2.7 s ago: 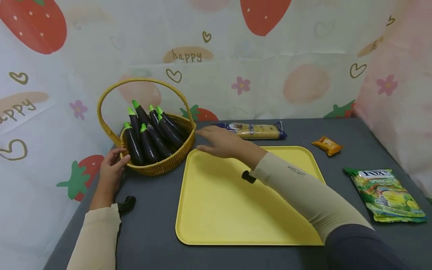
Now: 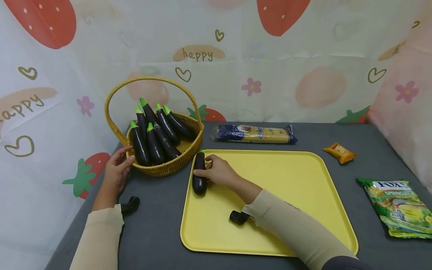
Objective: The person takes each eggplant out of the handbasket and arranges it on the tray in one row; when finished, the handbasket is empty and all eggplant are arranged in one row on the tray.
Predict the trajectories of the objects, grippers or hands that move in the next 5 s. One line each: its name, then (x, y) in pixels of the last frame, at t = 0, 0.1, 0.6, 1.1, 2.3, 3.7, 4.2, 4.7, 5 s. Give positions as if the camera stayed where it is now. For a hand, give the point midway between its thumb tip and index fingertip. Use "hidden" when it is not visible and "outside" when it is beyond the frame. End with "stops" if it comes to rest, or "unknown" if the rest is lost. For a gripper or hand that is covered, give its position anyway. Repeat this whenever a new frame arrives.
dark eggplant with purple stem: (166, 143) (166, 143) (166, 143) (163, 140) (196, 136) (215, 173) (216, 178) stops
right hand: (198, 163) (199, 163) (186, 143) (161, 135) (195, 125) (214, 158) (201, 140) (160, 134) (157, 140)

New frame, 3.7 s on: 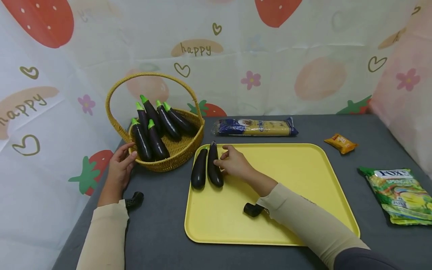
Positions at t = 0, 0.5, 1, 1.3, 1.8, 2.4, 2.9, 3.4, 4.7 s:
dark eggplant with green stem: (157, 143) (157, 143) (157, 143) (157, 142) (164, 129) (204, 139) (228, 156) (229, 166) (230, 168)
right hand: (215, 152) (201, 135) (161, 130) (158, 137) (165, 125) (202, 134) (224, 149) (225, 157) (228, 154)

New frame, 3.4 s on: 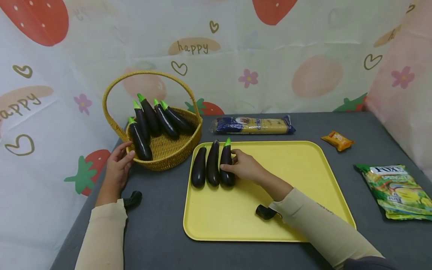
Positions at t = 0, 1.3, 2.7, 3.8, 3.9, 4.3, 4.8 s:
dark eggplant with green stem: (140, 141) (140, 141) (138, 142) (194, 132) (204, 134) (236, 142) (244, 159)
right hand: (223, 156) (226, 152) (147, 140) (194, 131) (203, 132) (231, 139) (239, 155)

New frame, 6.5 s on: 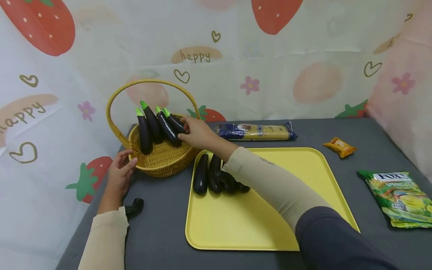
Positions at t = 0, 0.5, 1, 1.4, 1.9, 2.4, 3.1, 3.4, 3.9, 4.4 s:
dark eggplant with green stem: (177, 124) (175, 125) (177, 121) (186, 131) (232, 149) (257, 166) (259, 175) (264, 175) (259, 174) (259, 165)
right hand: (180, 129) (179, 125) (180, 124) (185, 131) (227, 146) (251, 158) (254, 163) (256, 163) (253, 163) (229, 143)

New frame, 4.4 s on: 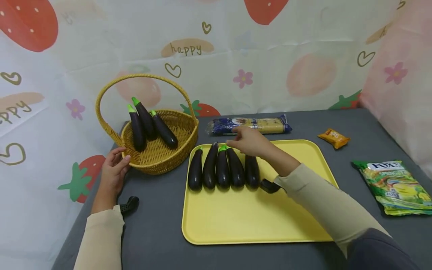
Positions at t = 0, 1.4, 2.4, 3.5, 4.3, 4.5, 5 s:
dark eggplant with green stem: (165, 130) (166, 122) (229, 135) (266, 162) (266, 166) stops
right hand: (224, 138) (169, 122) (226, 136) (262, 159) (263, 161) stops

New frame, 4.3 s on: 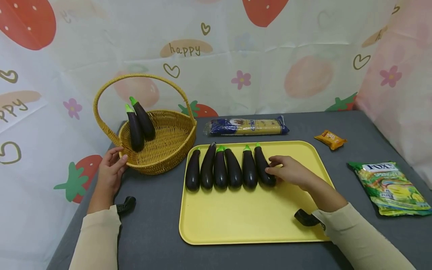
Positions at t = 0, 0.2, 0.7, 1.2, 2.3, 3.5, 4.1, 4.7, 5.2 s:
dark eggplant with green stem: (136, 130) (136, 130) (136, 130) (136, 130) (136, 130) (135, 129) (139, 139) (186, 131) (248, 139)
right hand: (261, 161) (262, 160) (260, 163) (262, 162) (253, 146) (137, 130) (142, 139) (184, 130) (242, 137)

